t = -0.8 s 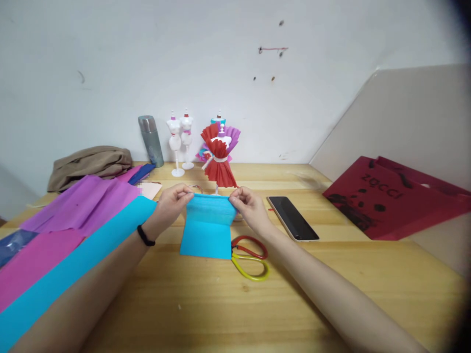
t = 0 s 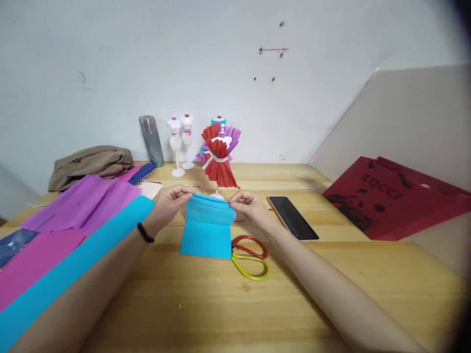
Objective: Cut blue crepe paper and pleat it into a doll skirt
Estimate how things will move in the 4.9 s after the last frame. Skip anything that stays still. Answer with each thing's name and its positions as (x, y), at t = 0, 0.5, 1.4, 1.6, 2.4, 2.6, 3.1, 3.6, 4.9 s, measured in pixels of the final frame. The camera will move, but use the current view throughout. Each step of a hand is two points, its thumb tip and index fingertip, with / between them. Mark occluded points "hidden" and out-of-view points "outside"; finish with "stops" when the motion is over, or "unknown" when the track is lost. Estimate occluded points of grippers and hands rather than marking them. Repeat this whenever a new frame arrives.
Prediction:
left hand: (194, 194)/(195, 194) (194, 197)/(197, 185) (192, 199)/(193, 198) (192, 200)/(192, 197) (198, 200)/(196, 196) (194, 198)/(197, 190) (190, 199)/(190, 204) (188, 198)/(188, 202) (194, 203)/(185, 201)

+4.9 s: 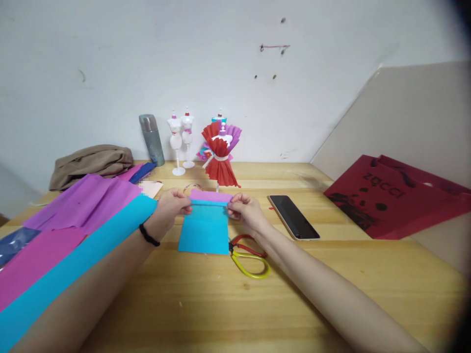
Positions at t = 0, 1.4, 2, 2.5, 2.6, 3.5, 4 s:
left hand: (194, 201)/(185, 199) (189, 196)/(193, 198) (189, 200)/(191, 198) (192, 199)/(193, 197) (192, 198)/(193, 197) (193, 198)/(194, 193) (192, 198)/(194, 198)
right hand: (226, 205)/(233, 204) (227, 202)/(223, 198) (226, 202)/(228, 205) (228, 202)/(226, 201) stops

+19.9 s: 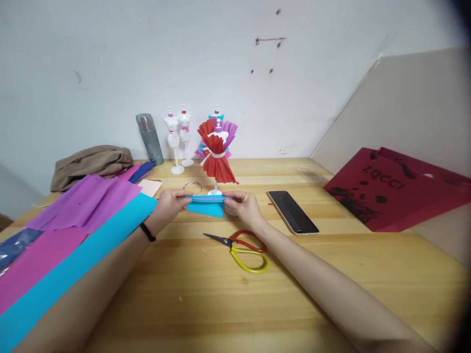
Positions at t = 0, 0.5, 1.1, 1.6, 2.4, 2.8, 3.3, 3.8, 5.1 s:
blue crepe paper with purple layer: (205, 204) (204, 203) (208, 194) (204, 183) (208, 182) (211, 179) (208, 179) (207, 179) (203, 199)
left hand: (194, 200)/(194, 196) (196, 195)/(188, 193) (188, 194)/(189, 190) (186, 188)/(187, 182) (184, 187)/(188, 182) (184, 183)/(188, 179) (184, 184)/(189, 185) (184, 182)/(189, 182) (187, 190)/(187, 186)
right hand: (222, 200)/(221, 196) (222, 199)/(223, 196) (230, 193)/(228, 186) (230, 193)/(229, 186) (237, 188)/(233, 181) (236, 196)/(229, 188) (237, 187)/(230, 184) (236, 189)/(229, 185) (224, 198)/(227, 197)

